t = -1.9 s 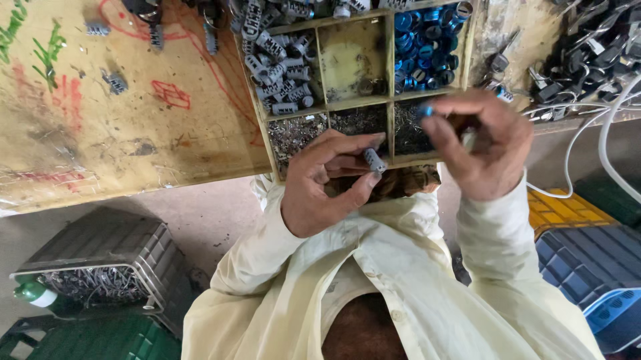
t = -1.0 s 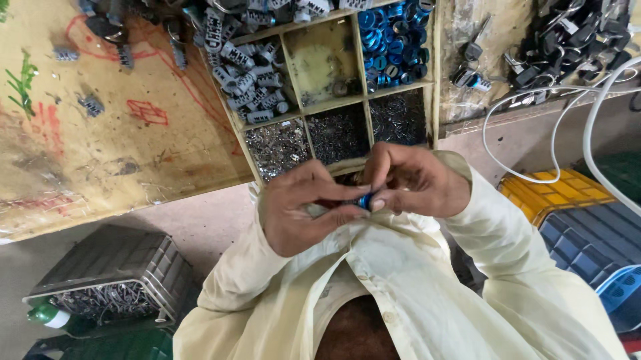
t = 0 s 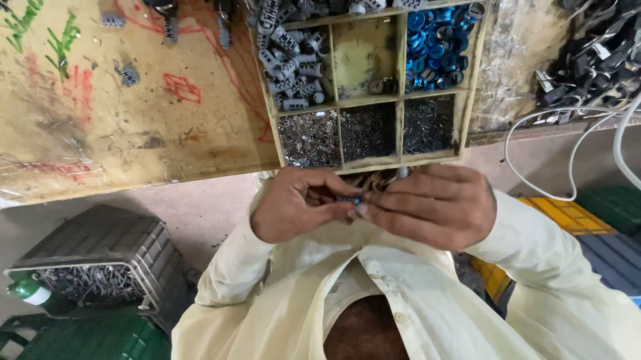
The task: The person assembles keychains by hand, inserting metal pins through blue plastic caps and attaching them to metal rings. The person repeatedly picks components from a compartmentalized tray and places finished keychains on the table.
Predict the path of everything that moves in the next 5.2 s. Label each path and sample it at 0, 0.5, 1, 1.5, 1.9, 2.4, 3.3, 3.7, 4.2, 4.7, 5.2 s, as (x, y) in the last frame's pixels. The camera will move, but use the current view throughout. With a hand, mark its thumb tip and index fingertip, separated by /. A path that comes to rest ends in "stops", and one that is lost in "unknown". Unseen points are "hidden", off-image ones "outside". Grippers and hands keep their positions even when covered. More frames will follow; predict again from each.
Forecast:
small metal shutter piece with pin: hidden hidden (320, 169) (321, 151) (346, 152) (391, 166) (368, 167) (371, 171) (393, 172) (356, 162) (369, 163)
left hand: (351, 210)/(357, 197) (324, 177)/(315, 149) (322, 175)/(319, 160) (306, 168)/(311, 154) (339, 161)/(340, 144) (377, 174)/(385, 162) (361, 177)/(364, 162) (367, 178)/(369, 166) (386, 182)/(389, 165) (354, 169)/(353, 155) (367, 174)/(367, 158)
right hand: (388, 215)/(373, 208) (393, 105)/(410, 59) (373, 155)/(375, 146) (369, 165)/(373, 154) (382, 169)/(384, 156) (405, 173)/(402, 164) (396, 152)/(404, 142) (417, 140)/(419, 135) (443, 148)/(444, 137) (410, 145)/(397, 141) (426, 136)/(431, 130)

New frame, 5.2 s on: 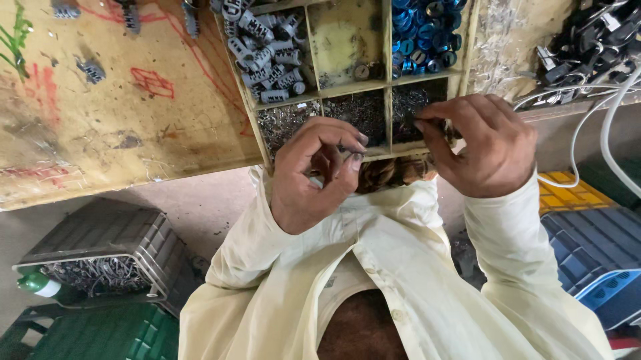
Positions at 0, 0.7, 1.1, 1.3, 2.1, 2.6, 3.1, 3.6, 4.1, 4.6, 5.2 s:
small metal shutter piece with pin: (356, 153) (404, 154) (395, 148) (375, 154) (275, 158) (268, 150) (346, 170) (335, 161) (328, 161) hidden hidden
grey lock cylinder: hidden hidden hidden hidden hidden hidden (360, 167) (349, 162) (335, 165) (335, 144) (300, 153)
left hand: (354, 165)/(353, 148) (390, 159)/(399, 150) (378, 152)/(397, 145) (367, 164)/(372, 155) (271, 161)/(268, 154) (268, 155)/(259, 141) (329, 179)/(335, 169) (327, 176)/(317, 165) (328, 171)/(313, 158) (329, 158)/(320, 142) (300, 165)/(298, 146)
right hand: (419, 118)/(425, 111) (411, 165)/(427, 159) (397, 153)/(418, 152) (377, 163)/(394, 162) (343, 98)/(333, 78) (282, 56)/(281, 41) (368, 174)/(371, 141) (358, 163)/(358, 145) (351, 160)/(342, 151) (352, 145)/(348, 138) (350, 125)/(345, 93)

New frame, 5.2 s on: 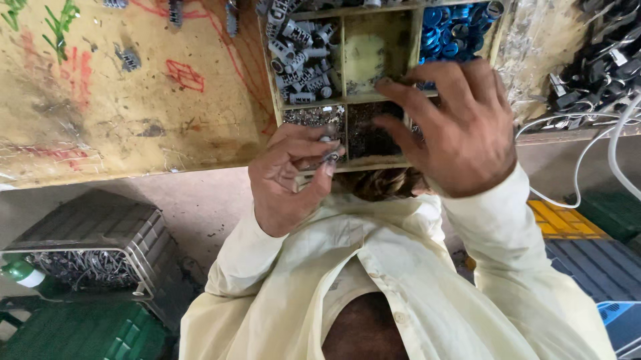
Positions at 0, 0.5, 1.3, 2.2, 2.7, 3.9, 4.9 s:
grey lock cylinder: (332, 158) (367, 158) (383, 171) (400, 179) (390, 168) (388, 171) (408, 160)
blue cap: hidden hidden (392, 161) (409, 180) (398, 167) (394, 170) (433, 155)
black keys on a ring: hidden hidden hidden hidden hidden (438, 177) (454, 154)
left hand: (330, 169)/(331, 151) (359, 173)/(369, 147) (378, 180)/(389, 155) (398, 190)/(406, 170) (388, 181)/(396, 157) (385, 177)/(397, 158) (379, 192)/(380, 168)
right hand: (383, 135)/(385, 104) (382, 115)/(391, 84) (401, 167)/(409, 149) (551, 49)/(586, 16) (554, 44)/(572, 10) (432, 181)/(432, 159) (441, 158)/(460, 136)

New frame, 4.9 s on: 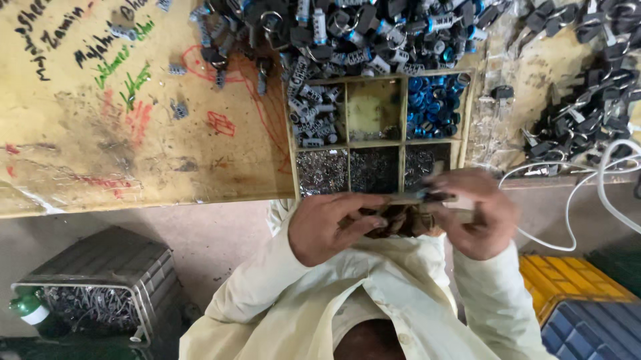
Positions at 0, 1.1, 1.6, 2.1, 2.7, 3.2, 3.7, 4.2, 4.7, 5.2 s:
small metal shutter piece with pin: hidden hidden (330, 220) (372, 206) (383, 199) (386, 176) (382, 179) (383, 191) (413, 195) (421, 191)
left hand: (375, 226)/(376, 207) (333, 203)/(331, 183) (330, 223)/(333, 217) (353, 228)/(358, 211) (363, 221)/(369, 207) (367, 194)/(370, 177) (373, 188)/(370, 174) (376, 200)/(374, 186) (408, 202)/(407, 191) (409, 195)/(416, 192)
right hand: (427, 199)/(439, 180) (366, 184)/(367, 176) (360, 199)/(362, 188) (386, 201)/(384, 196) (395, 199)/(395, 192) (397, 187)/(397, 176) (393, 182)/(398, 175) (433, 174)/(437, 166) (444, 179)/(450, 172) (425, 195)/(438, 190)

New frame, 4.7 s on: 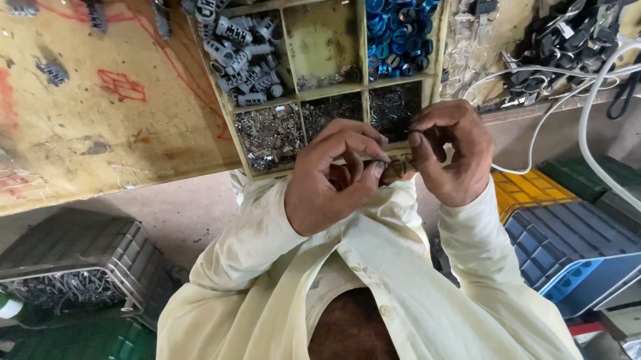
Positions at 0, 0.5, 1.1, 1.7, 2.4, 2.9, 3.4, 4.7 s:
small metal shutter piece with pin: (384, 163) (393, 154) (360, 153) (241, 174) (311, 173) hidden hidden hidden
grey lock cylinder: hidden hidden hidden hidden (331, 169) (323, 168) (357, 188) (350, 171)
left hand: (378, 172)/(376, 160) (379, 161)/(387, 155) (349, 159)/(353, 149) (247, 181)/(249, 167) (303, 184)/(298, 175) (321, 180)/(300, 171) (338, 210)/(344, 181) (342, 180)/(361, 160)
right hand: (417, 133)/(425, 125) (398, 158)/(413, 152) (363, 159)/(377, 158) (270, 186)/(250, 171) (339, 173)/(342, 140) (344, 163)/(330, 159) (341, 194)/(360, 194) (366, 164)/(382, 136)

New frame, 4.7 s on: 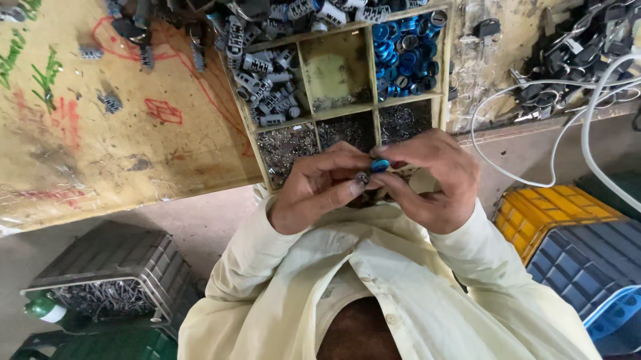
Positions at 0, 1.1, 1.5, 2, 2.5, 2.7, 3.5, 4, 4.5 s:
grey lock cylinder: (362, 179) (386, 196) (380, 187) hidden hidden hidden hidden hidden hidden
blue cap: (380, 165) (394, 195) (388, 185) hidden hidden hidden hidden hidden hidden
black keys on a ring with a lock cylinder: hidden hidden (498, 135) (372, 173) (394, 175) (387, 163) (390, 153) (373, 148) (359, 160)
left hand: (353, 188)/(372, 169) (384, 206)/(394, 183) (377, 197)/(387, 176) (353, 201)/(360, 186) (373, 195)/(377, 178) (373, 183)/(377, 169) (377, 173)/(378, 157) (357, 173)/(359, 157) (335, 174)/(336, 159)
right hand: (377, 173)/(391, 146) (462, 121)/(457, 121) (472, 149)/(508, 123) (386, 199)/(400, 184) (464, 165)/(501, 134) (505, 172)/(501, 158) (609, 293)/(618, 267) outside (384, 186)/(379, 147)

